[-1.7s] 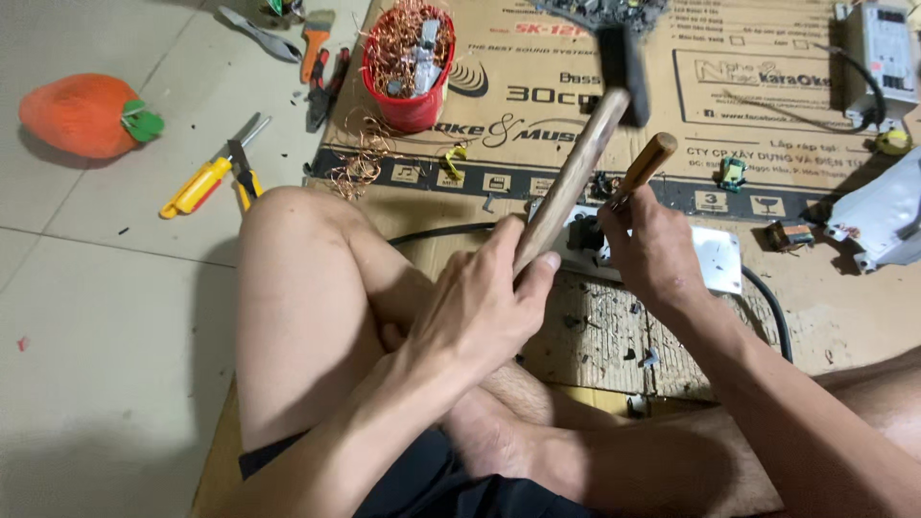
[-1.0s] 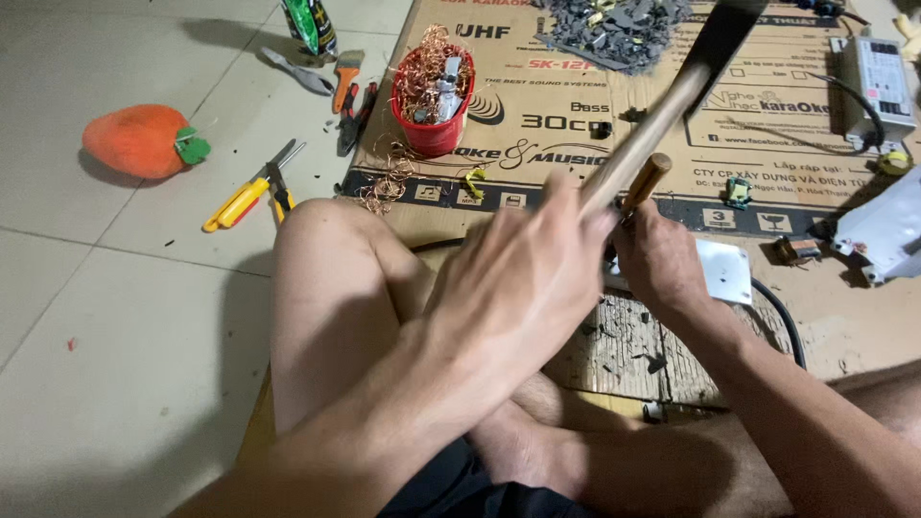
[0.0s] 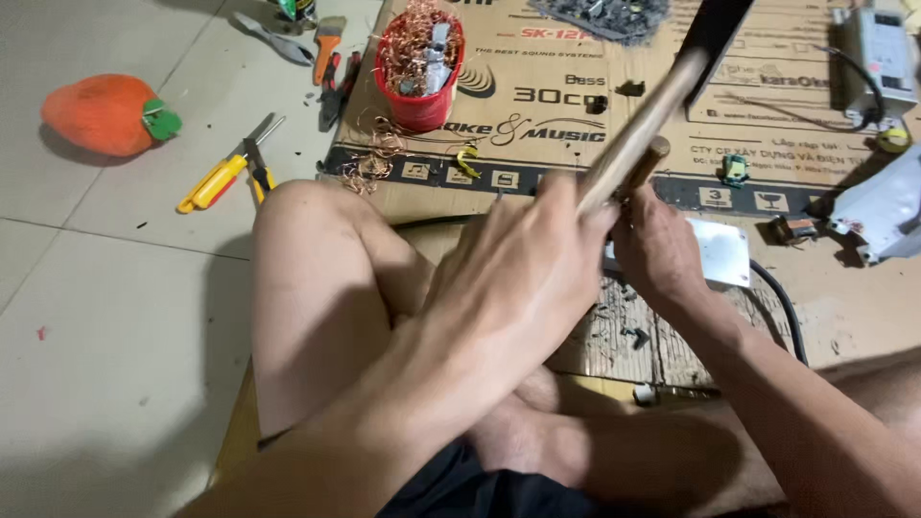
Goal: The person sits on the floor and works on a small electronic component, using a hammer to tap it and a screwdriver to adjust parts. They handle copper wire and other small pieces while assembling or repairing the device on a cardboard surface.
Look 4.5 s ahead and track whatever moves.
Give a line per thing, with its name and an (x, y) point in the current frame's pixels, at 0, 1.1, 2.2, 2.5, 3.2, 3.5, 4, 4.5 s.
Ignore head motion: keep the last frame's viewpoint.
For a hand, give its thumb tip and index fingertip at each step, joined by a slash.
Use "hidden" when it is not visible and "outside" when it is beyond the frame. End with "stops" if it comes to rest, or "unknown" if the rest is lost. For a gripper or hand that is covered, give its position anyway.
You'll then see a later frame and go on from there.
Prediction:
wooden-handled hammer: (607, 176) (525, 209) (525, 209) (525, 209) (525, 209) (525, 209) (509, 217) (493, 248)
amber-handled screwdriver: (633, 184) (684, 233) (641, 212) (601, 220) (578, 299) (584, 287) (588, 291) (634, 164)
small black transformer with yellow tape: hidden (626, 215) (620, 248) (631, 245) (592, 224) (585, 224) (577, 226) (577, 226)
left hand: (599, 219)/(586, 236) (627, 229)/(606, 187) (627, 259)/(614, 244) (647, 251)/(622, 251) (596, 236)/(590, 214) (572, 209)/(565, 194) (534, 234)/(508, 226) (515, 233)/(509, 262)
right hand: (626, 211)/(617, 197) (668, 222)/(660, 232) (642, 248)/(617, 240) (650, 235)/(622, 243) (641, 246)/(648, 249) (584, 348)/(582, 312) (611, 313)/(609, 307) (606, 187)/(609, 185)

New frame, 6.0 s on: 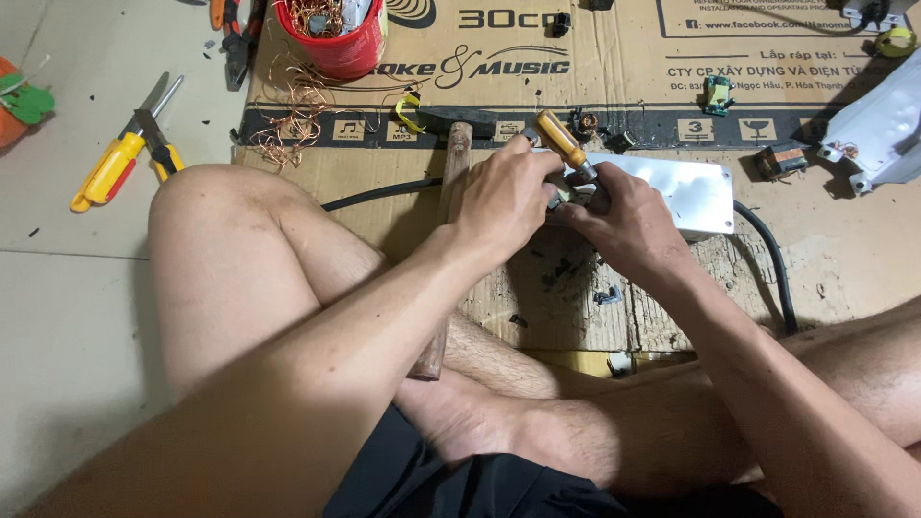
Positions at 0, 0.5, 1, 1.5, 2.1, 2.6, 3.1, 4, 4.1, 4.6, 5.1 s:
wooden-handled hammer: (448, 223) (448, 223) (448, 223) (448, 223) (448, 223) (448, 223) (426, 214) (494, 167) (489, 158) (525, 223) (503, 148)
amber-handled screwdriver: (584, 168) (583, 166) (640, 139) (659, 142) (608, 139) (586, 138) (586, 138) (603, 136) (595, 138) stops
left hand: (547, 190)/(563, 173) (548, 192)/(544, 181) (543, 216)/(555, 187) (549, 207)/(546, 177) (539, 204)/(544, 180) (522, 208)/(539, 182) (473, 167)/(465, 187) outside/(586, 127) (577, 124)/(525, 115) (524, 217)/(530, 120) (530, 119)/(527, 62)
right hand: (565, 202)/(585, 194) (569, 206)/(584, 192) (638, 158)/(616, 157) (616, 146)/(614, 149) (583, 158)/(582, 157) (575, 161)/(579, 154) (561, 171)/(583, 159) (588, 170)/(579, 163) (571, 165)/(576, 170) (583, 170)/(576, 157) (589, 177)/(582, 188)

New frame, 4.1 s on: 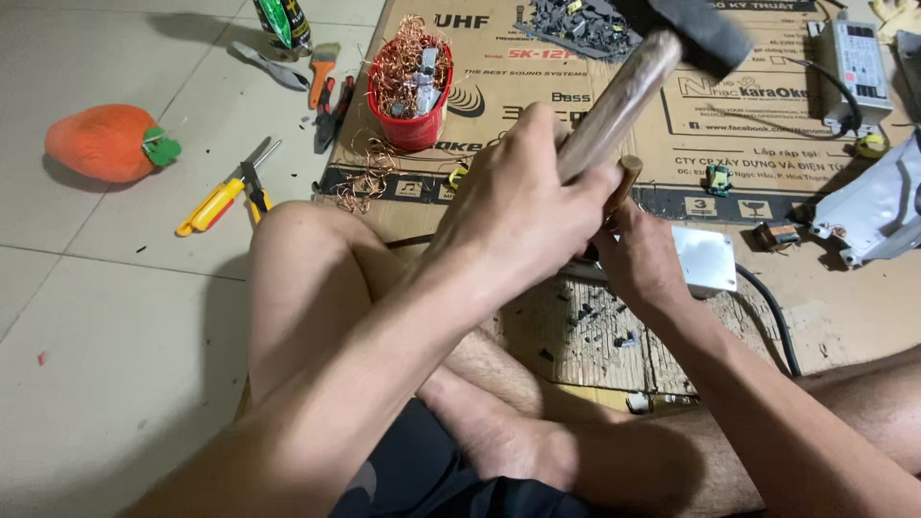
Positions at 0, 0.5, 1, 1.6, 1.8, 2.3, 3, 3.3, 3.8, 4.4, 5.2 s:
wooden-handled hammer: (554, 180) (569, 227) (566, 170) (489, 233) (487, 244) stops
amber-handled screwdriver: (614, 201) (614, 205) (617, 205) (709, 219) (694, 219) (654, 198) stops
small black transformer with yellow tape: (591, 247) (591, 247) (591, 247) (591, 247) (597, 248) (577, 238) stops
gray ferrite core piece with pale tape: hidden hidden hidden (550, 244) (550, 244) (550, 244) (574, 270) (580, 270) (580, 271) (592, 265) (596, 266)
left hand: (603, 170)/(570, 165) (565, 234)/(571, 172) (574, 167)/(573, 136) (530, 218)/(521, 192) (596, 264)/(584, 236) (590, 250)/(572, 242) (546, 282)/(547, 276) (579, 275)/(573, 265) (578, 272)/(572, 269) (580, 274)/(577, 263) (597, 266)/(588, 264)
right hand: (595, 223)/(598, 228) (604, 229)/(598, 218) (609, 234)/(603, 243) (679, 214)/(683, 229) (673, 215)/(669, 232) (635, 230)/(628, 231) (573, 279)/(576, 287) (589, 266)/(571, 277) (589, 264)/(575, 285) (613, 247)/(591, 274) (609, 253)/(592, 266)

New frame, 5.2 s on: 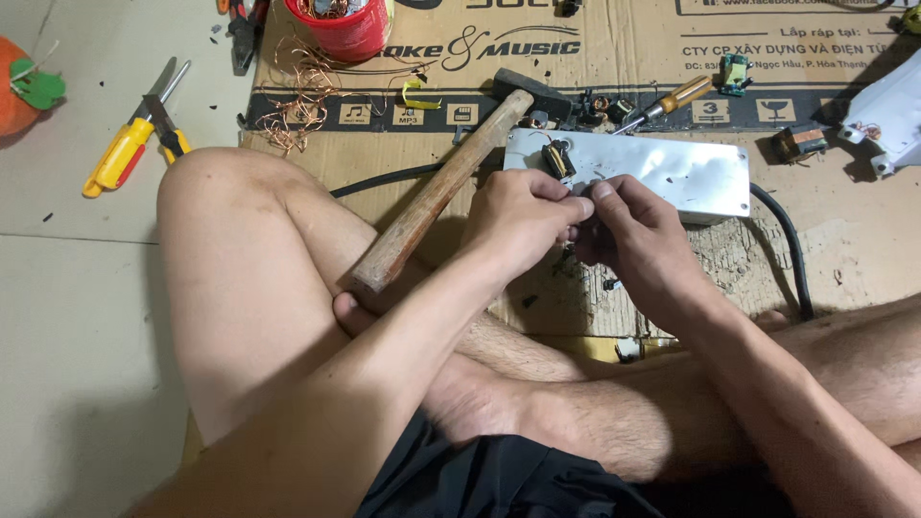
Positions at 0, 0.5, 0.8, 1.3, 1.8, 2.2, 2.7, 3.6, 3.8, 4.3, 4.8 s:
small black transformer with yellow tape: (558, 160) (558, 160) (558, 160) (558, 160) (558, 160) (558, 160) (558, 160) (558, 160) (558, 160) (576, 145) (583, 173)
gray ferrite core piece with pale tape: (581, 206) (577, 197) (579, 197) (586, 197) (552, 219) (546, 197) (570, 214) (377, 106) (325, 97) stops
left hand: (583, 206)/(572, 202) (574, 216)/(572, 202) (577, 212)/(571, 200) (591, 206)/(564, 204) (554, 185)/(549, 190) (531, 186)/(550, 197) (574, 199)/(566, 211) (375, 118)/(373, 124) (438, 128)/(435, 138) (526, 162)/(515, 143) (569, 179)/(567, 157)
right hand: (598, 185)/(578, 202) (592, 195)/(584, 171) (600, 197)/(604, 178) (595, 198)/(596, 191) (568, 231)/(568, 229) (653, 164)/(653, 163) (594, 195)/(585, 199) (589, 207)/(581, 211) (585, 184)/(586, 184) (583, 147)/(578, 140) (599, 189)/(603, 175)

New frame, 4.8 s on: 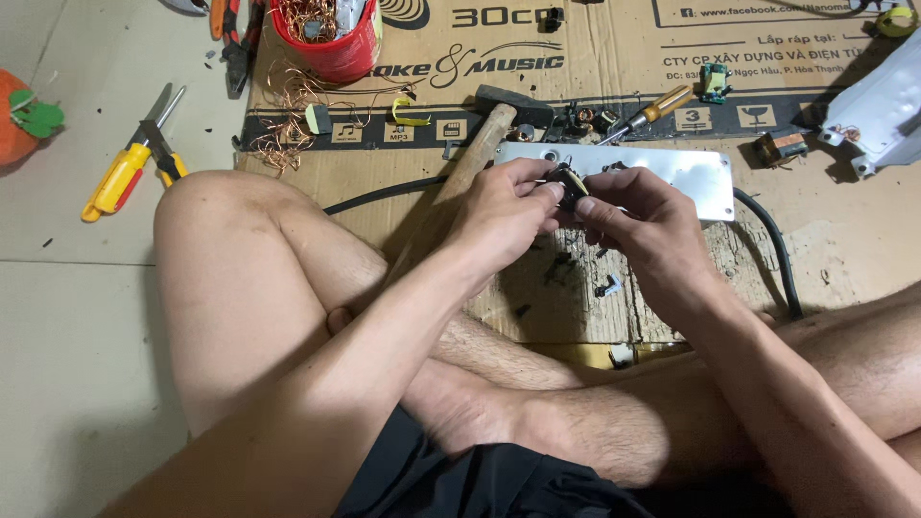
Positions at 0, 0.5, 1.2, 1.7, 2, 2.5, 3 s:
wooden-handled hammer: (450, 194) (450, 194) (450, 194) (444, 211) (465, 249) (494, 280) (508, 241)
small black transformer with yellow tape: (567, 186) (565, 191) (570, 192) (579, 171) (576, 170) (588, 177) (600, 182)
left hand: (553, 192)/(552, 171) (553, 194)/(562, 168) (555, 209)/(563, 180) (486, 192)/(461, 210) (515, 214)/(503, 241) (534, 210)/(526, 243) (571, 177)/(549, 229)
right hand: (583, 201)/(587, 187) (574, 202)/(589, 179) (573, 208)/(584, 178) (580, 187)/(594, 168) (577, 188)/(590, 171) (579, 192)/(590, 173) (589, 194)/(591, 180)

